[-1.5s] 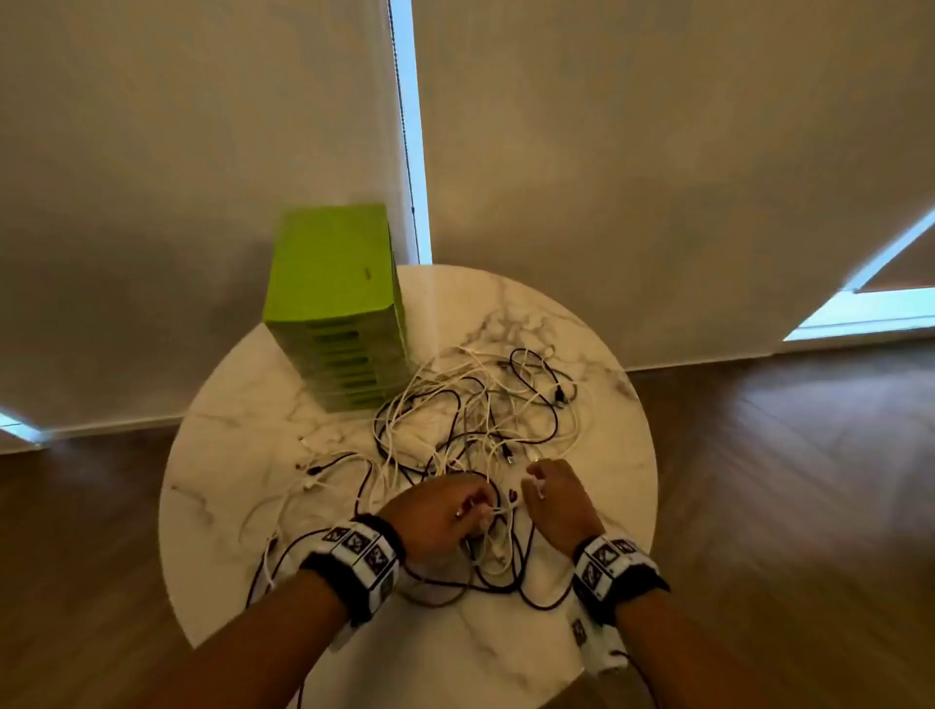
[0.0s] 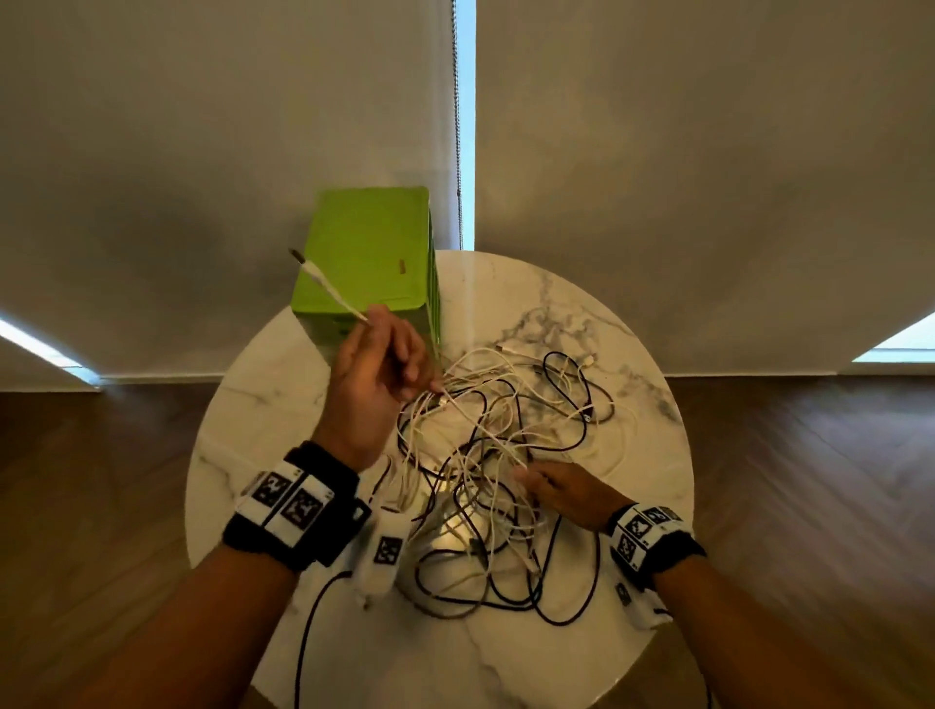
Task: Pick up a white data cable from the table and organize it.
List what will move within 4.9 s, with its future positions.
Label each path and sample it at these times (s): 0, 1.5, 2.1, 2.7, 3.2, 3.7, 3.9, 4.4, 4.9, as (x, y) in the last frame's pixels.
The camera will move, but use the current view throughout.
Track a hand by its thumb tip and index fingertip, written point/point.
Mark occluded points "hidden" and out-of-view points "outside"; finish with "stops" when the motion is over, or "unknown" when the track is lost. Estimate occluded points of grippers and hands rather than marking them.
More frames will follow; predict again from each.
white data cable: (446, 398) (426, 398) (455, 347) (610, 567) (591, 546) (604, 475) (562, 481) (549, 461) (546, 464)
left hand: (384, 313)/(411, 361) (415, 365)/(437, 382) (400, 348)/(415, 362) (623, 550)/(611, 566) (572, 454)/(584, 491) (551, 409)/(577, 447) (513, 342)/(550, 349) (542, 336)/(564, 337) (542, 358)/(557, 361)
right hand: (516, 469)/(524, 494) (438, 450)/(452, 468) (505, 375)/(494, 399) (595, 622)/(614, 549) (662, 628)/(650, 614) (660, 518)/(647, 511) (655, 533)/(647, 547) (619, 469)/(614, 480) (578, 395)/(593, 394)

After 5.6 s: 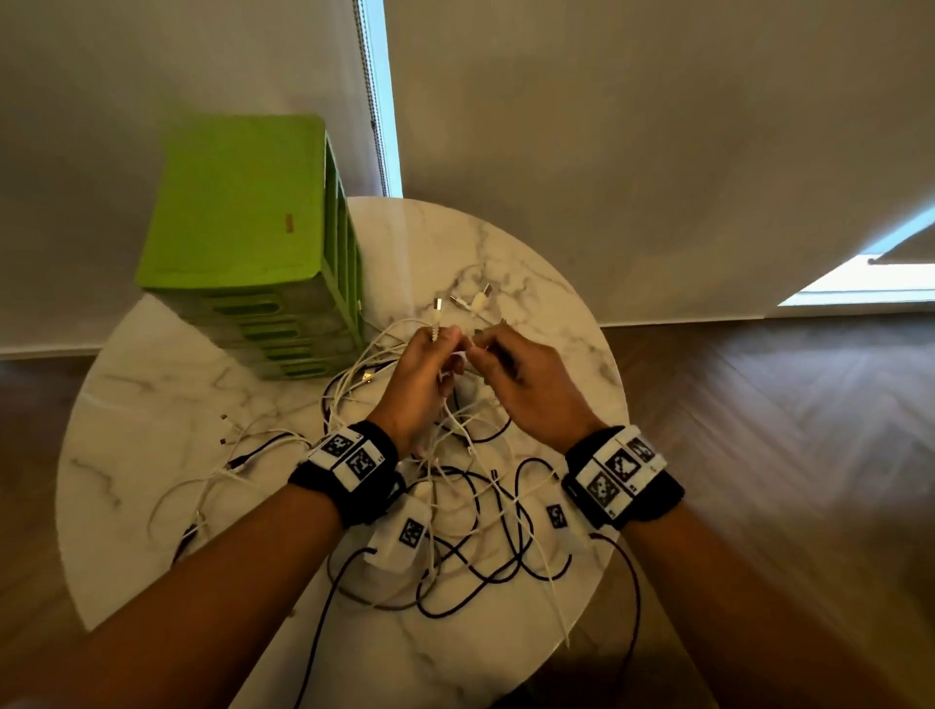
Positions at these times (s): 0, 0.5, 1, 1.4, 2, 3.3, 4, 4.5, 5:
white data cable: (475, 450) (449, 518) (340, 521) (412, 572) (332, 574) (298, 521) (371, 584) (325, 595) (326, 593)
white data cable: (465, 351) (408, 402) (370, 399) (382, 422) (368, 395) (388, 378) (413, 452) (389, 444) (404, 447)
left hand: (454, 330)/(464, 339) (355, 345)/(392, 359) (286, 353)/(318, 426) (339, 351)/(391, 396) (256, 318)/(292, 382) (240, 346)/(270, 345) (404, 405)/(401, 407) (304, 366)/(314, 348) (312, 355)/(319, 350)
right hand: (472, 351)/(471, 355) (419, 433)/(448, 450) (444, 400)/(463, 432) (382, 463)/(409, 491) (436, 399)/(448, 427) (452, 418)/(460, 460) (424, 461)/(439, 501) (459, 480)/(458, 507) (483, 478)/(481, 491)

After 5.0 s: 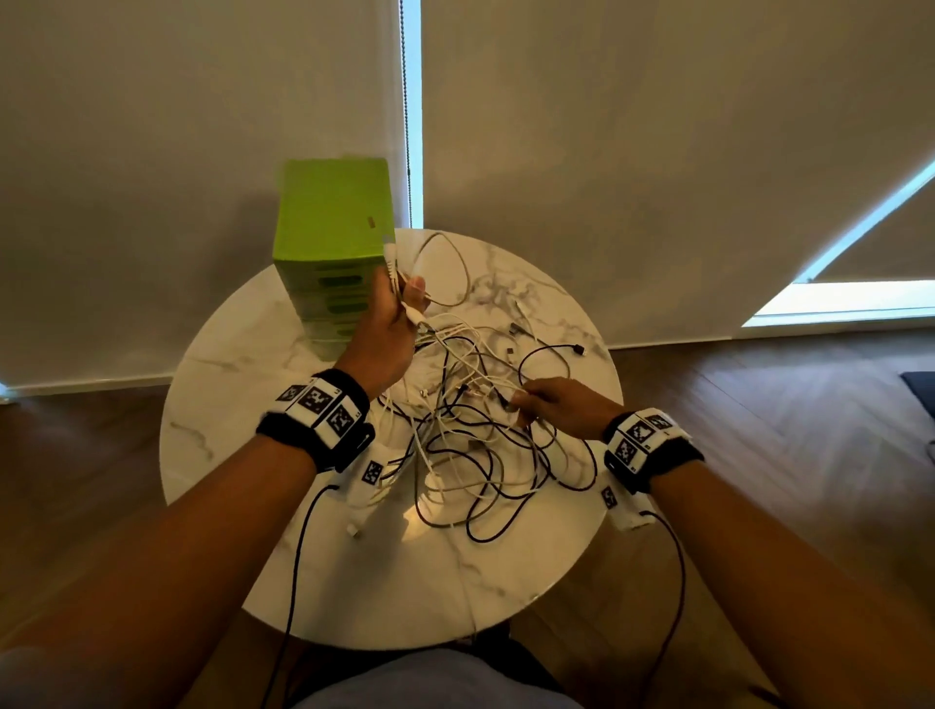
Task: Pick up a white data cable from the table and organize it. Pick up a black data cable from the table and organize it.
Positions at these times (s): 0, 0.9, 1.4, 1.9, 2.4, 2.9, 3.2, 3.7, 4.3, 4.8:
white data cable: (421, 446) (518, 481) (502, 529) (499, 501) (492, 489) (510, 422) (527, 389) (503, 398) (499, 411) (475, 345)
white data cable: (465, 358) (570, 413) (594, 436) (558, 461) (544, 392) (515, 422) (534, 394) (510, 401) (505, 406) (466, 327)
black data cable: (544, 363) (544, 363) (544, 363) (544, 363) (544, 363) (544, 363) (544, 363) (544, 363) (534, 345) (487, 352)
left hand: (417, 276)/(418, 277) (581, 345)/(572, 354) (563, 392)/(547, 404) (525, 340)/(526, 369) (523, 340)/(524, 366) (543, 325)/(551, 360) (528, 321)/(524, 356) (496, 325)/(500, 338) (481, 338)/(491, 344) (485, 320)/(491, 349)
right hand: (517, 394)/(514, 410) (578, 446)/(579, 479) (578, 497)/(636, 433) (606, 478)/(611, 507) (555, 395)/(554, 405) (487, 442)/(478, 419) (536, 395)/(548, 420) (534, 373)/(528, 378) (542, 306)/(537, 314) (486, 381)/(477, 365)

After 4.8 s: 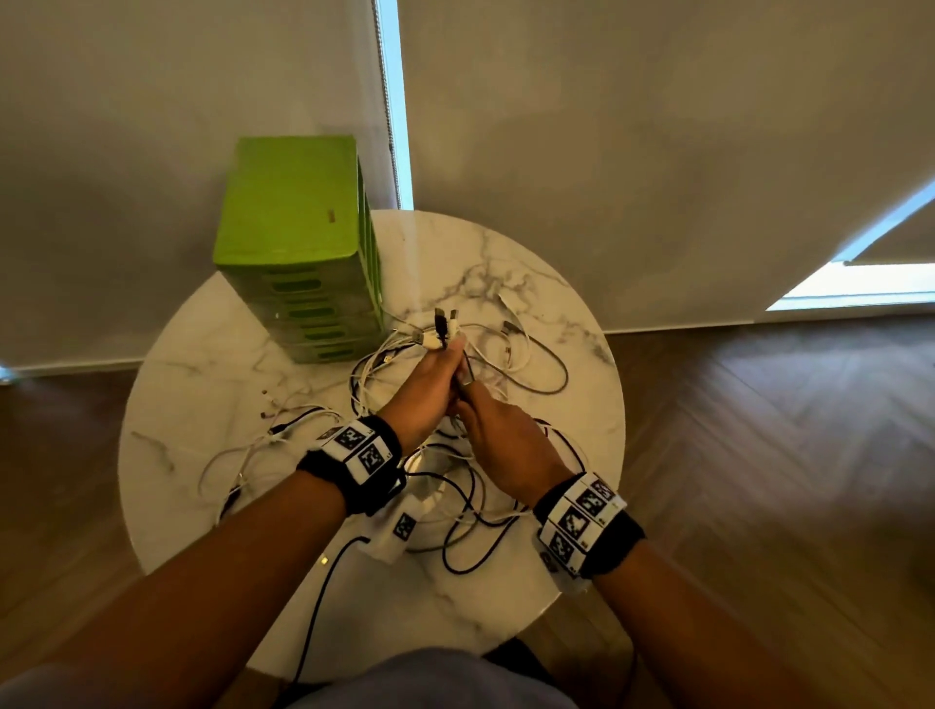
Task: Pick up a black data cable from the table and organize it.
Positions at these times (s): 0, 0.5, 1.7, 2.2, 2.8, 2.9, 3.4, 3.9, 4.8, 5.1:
white data cable: (446, 365) (371, 410) (356, 480) (315, 409) (322, 505) (329, 502) (269, 480) (382, 521) (481, 587) (476, 579)
white data cable: (435, 344) (363, 402) (320, 351) (312, 401) (328, 495) (334, 493) (282, 474) (405, 524) (512, 509) (506, 492)
black data cable: (460, 373) (432, 400) (372, 356) (348, 364) (334, 391) (340, 391) (344, 384) (483, 420) (583, 449) (574, 489)
left hand: (459, 335)/(465, 371) (323, 287)/(340, 329) (343, 337)/(375, 368) (247, 281)/(248, 300) (351, 349)/(348, 388) (348, 347)/(343, 372) (270, 300)/(267, 313) (460, 333)/(450, 340) (582, 393)/(580, 430) (552, 374)/(555, 409)
right hand: (457, 407)/(450, 386) (490, 437)/(500, 466) (376, 342)/(380, 369) (410, 421)/(416, 453) (330, 389)/(317, 407) (334, 410)/(336, 442) (415, 383)/(411, 402) (531, 414)/(533, 426) (592, 484)/(582, 491) (623, 549)/(608, 563)

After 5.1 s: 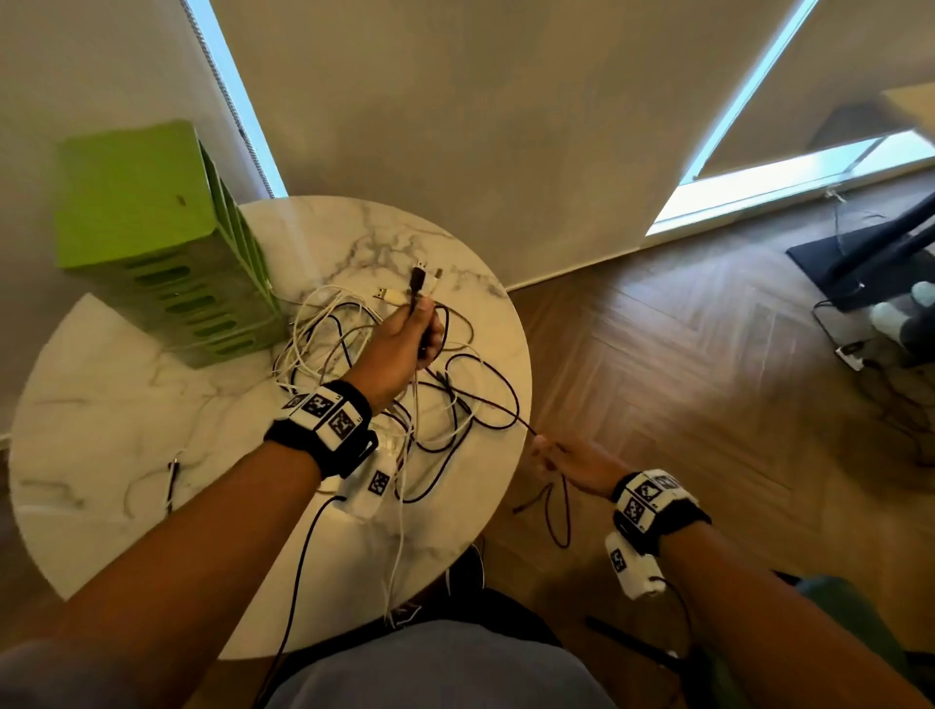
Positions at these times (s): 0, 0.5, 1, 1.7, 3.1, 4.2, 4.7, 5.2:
white data cable: (402, 490) (384, 469) (378, 436) (353, 383) (380, 384) (275, 429) (201, 395) (265, 436)
white data cable: (412, 409) (385, 402) (377, 390) (352, 376) (375, 379) (268, 424) (205, 388) (270, 426)
black data cable: (482, 401) (449, 315) (383, 389) (366, 373) (404, 374) (314, 413) (255, 379) (290, 400)
gray braided data cable: (460, 325) (460, 325) (460, 325) (460, 325) (342, 272) (252, 343) (256, 369) (239, 332)
left hand: (426, 295)/(436, 325) (375, 284)/(390, 317) (394, 275)/(381, 294) (357, 271)/(342, 288) (329, 283)/(346, 304) (218, 309)/(279, 340) (51, 260)/(94, 293) (224, 283)/(244, 317)
right hand: (535, 440)/(528, 457) (465, 361)/(466, 374) (361, 411)/(374, 354) (374, 382)/(381, 391) (367, 299)/(375, 297) (264, 334)/(273, 357) (340, 384)/(369, 414) (230, 312)/(245, 355)

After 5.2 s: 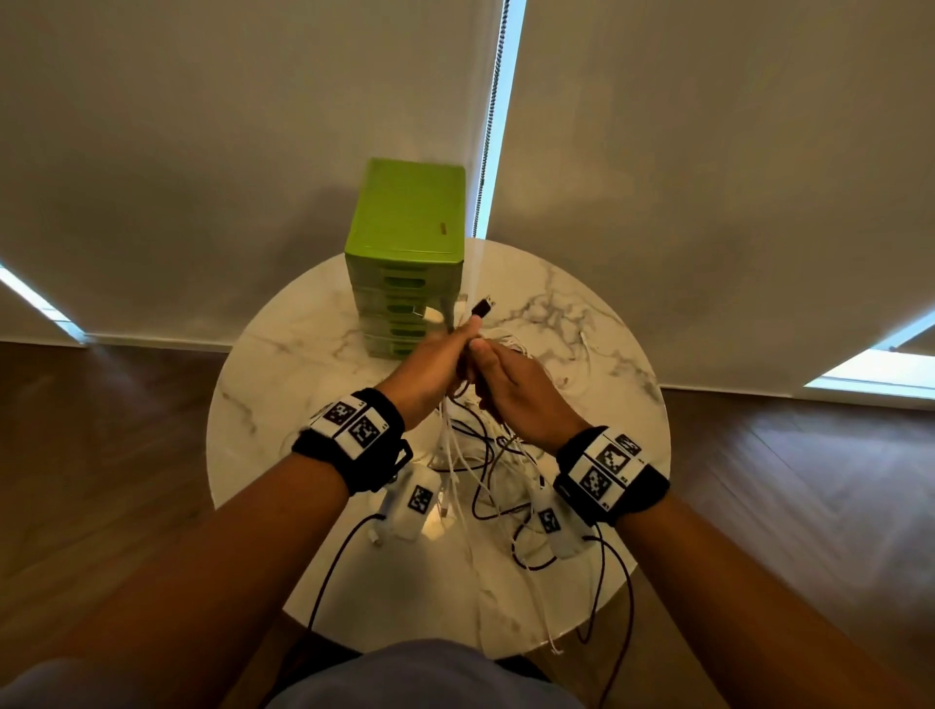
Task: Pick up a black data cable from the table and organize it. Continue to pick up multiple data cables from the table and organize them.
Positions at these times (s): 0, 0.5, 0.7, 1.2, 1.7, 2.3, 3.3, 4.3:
white data cable: (450, 453) (421, 413) (444, 453) (533, 535) (592, 551) (597, 497) (582, 426) (527, 445)
white data cable: (457, 446) (422, 406) (449, 446) (549, 499) (596, 544) (597, 497) (582, 426) (525, 439)
black data cable: (482, 431) (454, 437) (475, 448) (592, 518) (628, 566) (604, 497) (586, 427) (539, 451)
gray braided data cable: (470, 358) (474, 378) (508, 341) (626, 471) (675, 484) (600, 490) (582, 423) (531, 450)
left hand: (472, 313)/(479, 347) (427, 271)/(429, 284) (485, 318)/(485, 330) (615, 378)/(590, 399) (669, 452)/(659, 485) (633, 406)/(630, 444) (579, 332)/(572, 356) (530, 345)/(519, 357)
right hand: (477, 341)/(466, 378) (527, 395)/(536, 433) (532, 341)/(529, 382) (687, 507)/(677, 518) (673, 513)/(665, 499) (593, 514)/(598, 491) (574, 454)/(596, 468) (548, 414)/(552, 415)

